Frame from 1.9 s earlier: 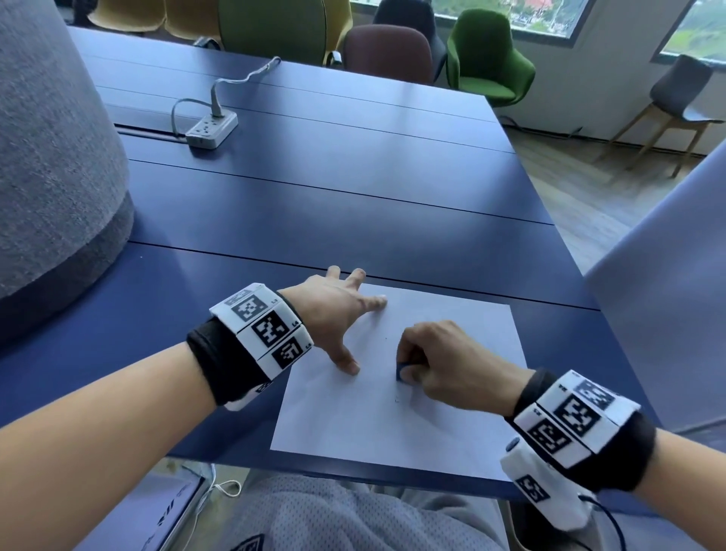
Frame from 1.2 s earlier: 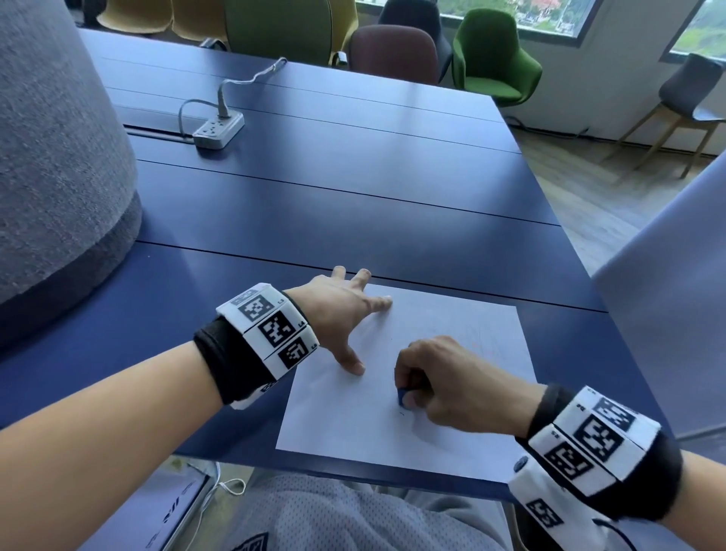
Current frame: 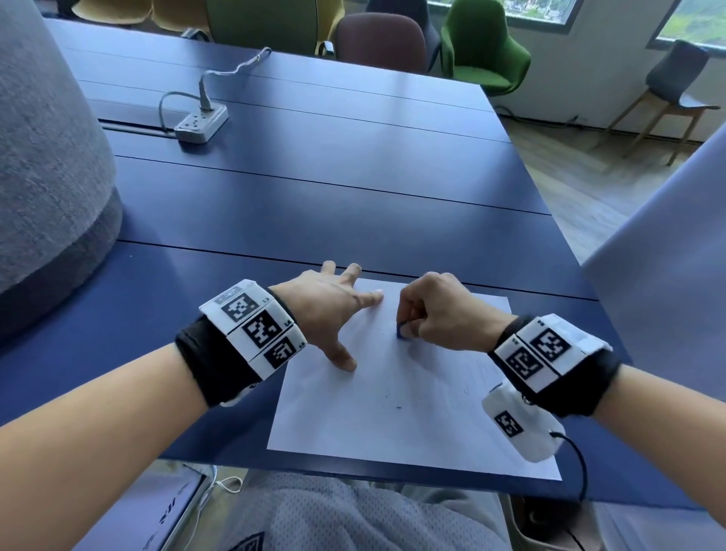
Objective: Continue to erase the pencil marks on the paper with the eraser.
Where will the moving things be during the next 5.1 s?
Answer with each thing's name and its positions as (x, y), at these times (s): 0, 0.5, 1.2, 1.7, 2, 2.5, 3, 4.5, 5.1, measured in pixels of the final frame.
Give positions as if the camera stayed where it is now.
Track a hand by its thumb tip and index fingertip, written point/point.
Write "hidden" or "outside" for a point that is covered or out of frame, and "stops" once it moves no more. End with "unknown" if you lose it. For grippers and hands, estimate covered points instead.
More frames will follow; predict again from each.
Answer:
small blue eraser: (400, 331) (403, 342) (401, 311) (397, 312) (401, 323) (406, 325) (415, 330) (407, 357) (402, 376)
right hand: (407, 332)/(404, 331) (414, 341)/(410, 341) (408, 312)/(405, 312) (404, 313)/(400, 312) (407, 321)/(404, 320) (411, 325)/(410, 324) (419, 329)/(420, 330) (412, 359)/(412, 358) (409, 378)/(406, 378)

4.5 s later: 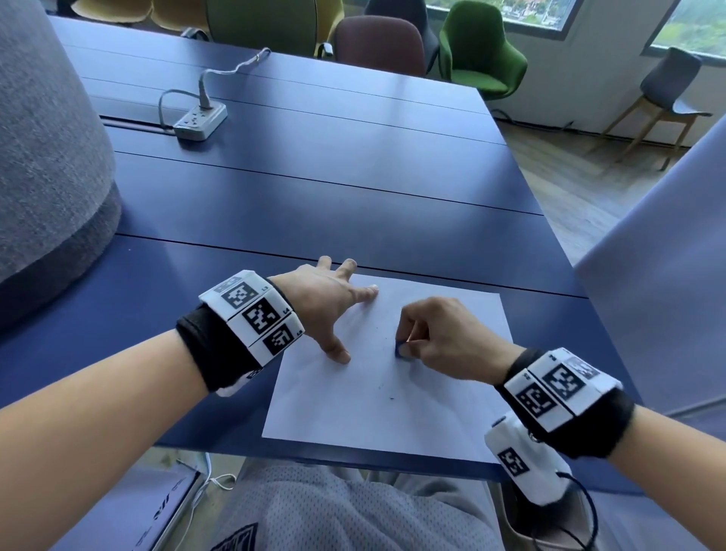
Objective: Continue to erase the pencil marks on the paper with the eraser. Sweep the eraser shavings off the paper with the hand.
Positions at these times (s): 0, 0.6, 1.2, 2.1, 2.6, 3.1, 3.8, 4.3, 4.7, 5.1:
small blue eraser: (399, 350) (394, 368) (401, 372) (469, 409) (477, 396) stops
left hand: (345, 364)/(376, 288) (345, 363)/(376, 288) (345, 365)/(376, 290) (342, 369)/(371, 286) (478, 446)/(451, 356) (414, 397)/(360, 357) (351, 394)/(294, 330) (439, 334)/(407, 276) (369, 330)/(328, 284) (420, 381)/(394, 319)
right hand: (405, 352)/(404, 350) (401, 370)/(398, 370) (408, 373)/(407, 374) (456, 417)/(456, 416) (464, 400)/(469, 400) stops

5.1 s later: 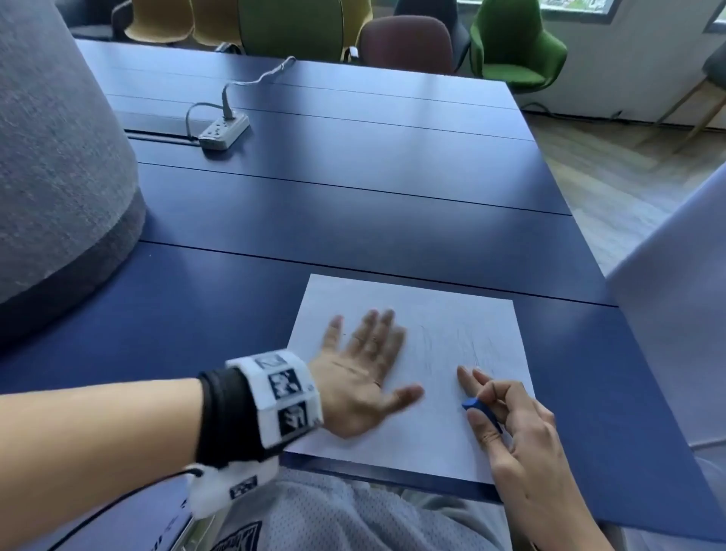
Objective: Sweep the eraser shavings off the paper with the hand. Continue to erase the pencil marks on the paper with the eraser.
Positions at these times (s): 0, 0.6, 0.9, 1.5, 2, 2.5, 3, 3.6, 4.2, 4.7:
small blue eraser: (478, 407) (478, 407) (476, 407) (476, 408) (436, 309) (412, 316) (409, 302) (421, 313) (423, 320) (426, 334)
left hand: (419, 391)/(398, 326) (351, 342)/(312, 288) (348, 341)/(311, 284) (391, 352)/(389, 294) (383, 377)/(403, 294) (377, 386)/(402, 294) stops
right hand: (463, 415)/(467, 410) (462, 419)/(466, 411) (463, 415)/(466, 409) (463, 414)/(465, 411) (433, 312)/(431, 301) (415, 318)/(412, 315) (412, 304)/(410, 302) (422, 312)/(424, 311) (423, 317)/(428, 317) (427, 331)/(431, 330)

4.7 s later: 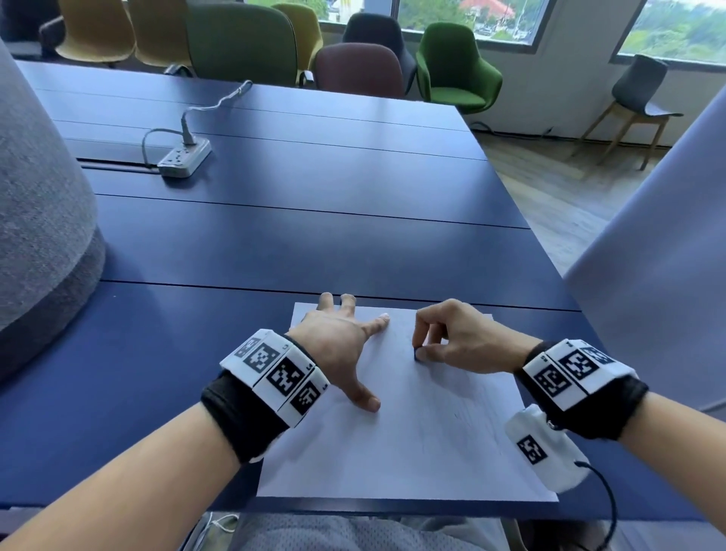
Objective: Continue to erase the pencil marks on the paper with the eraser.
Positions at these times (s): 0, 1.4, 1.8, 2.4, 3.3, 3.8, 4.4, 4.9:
small blue eraser: (416, 354) (397, 340) (398, 335) (407, 353) (410, 399) (418, 416) (420, 404) (421, 429)
right hand: (417, 352)/(421, 350) (398, 341)/(398, 337) (400, 335)/(400, 332) (409, 351)/(411, 349) (413, 397)/(412, 394) (421, 416)/(423, 415) (422, 404)/(422, 403) (423, 432)/(425, 429)

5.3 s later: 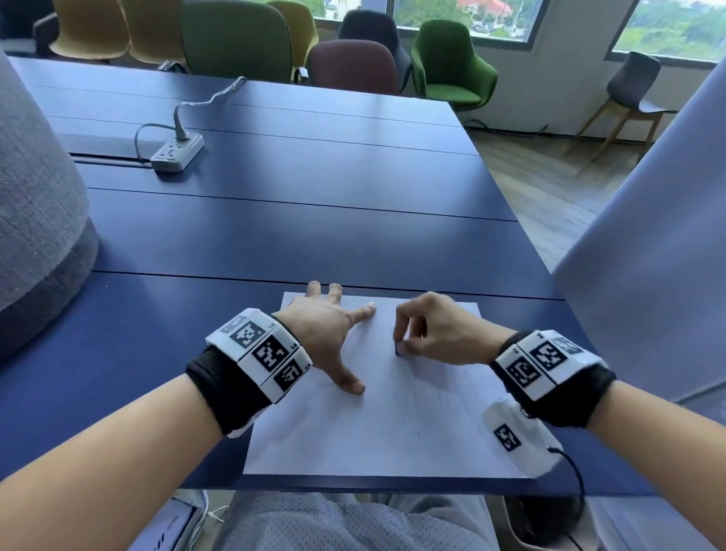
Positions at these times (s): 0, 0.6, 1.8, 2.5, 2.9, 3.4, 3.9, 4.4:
small blue eraser: (398, 349) (398, 323) (406, 353) (413, 399) (410, 411) (401, 408) (411, 402) (425, 415)
right hand: (399, 349)/(401, 347) (397, 322)/(400, 321) (407, 352)/(409, 351) (416, 398)/(418, 397) (411, 409)/(410, 407) (405, 408)/(403, 408) (414, 404)/(412, 405) (429, 418)/(428, 416)

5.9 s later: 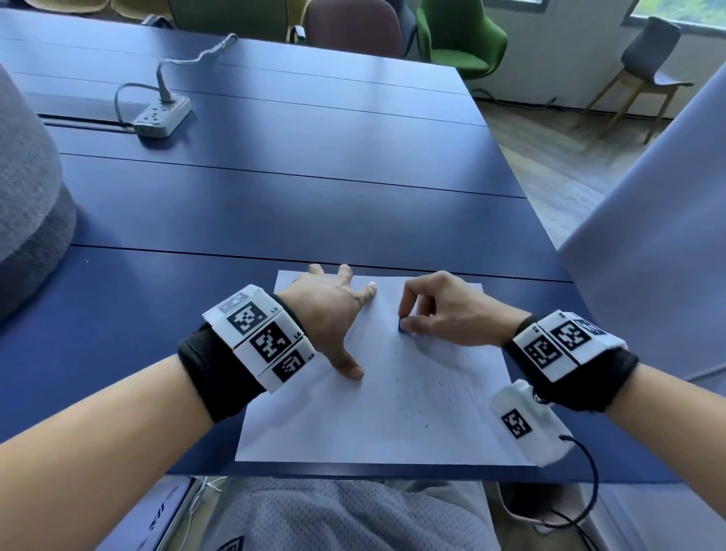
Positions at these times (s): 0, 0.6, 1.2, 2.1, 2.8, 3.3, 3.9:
small blue eraser: (402, 325) (407, 323) (417, 301) (417, 312) (416, 320) (415, 358) (420, 375)
left hand: (358, 379)/(372, 281) (356, 378)/(370, 281) (353, 378)/(367, 278) (358, 379)/(394, 286) stops
right hand: (400, 323)/(406, 322) (407, 322)/(411, 320) (415, 300)/(420, 299) (413, 310)/(419, 309) (416, 316)/(420, 315) (415, 354)/(416, 353) (420, 369)/(419, 367)

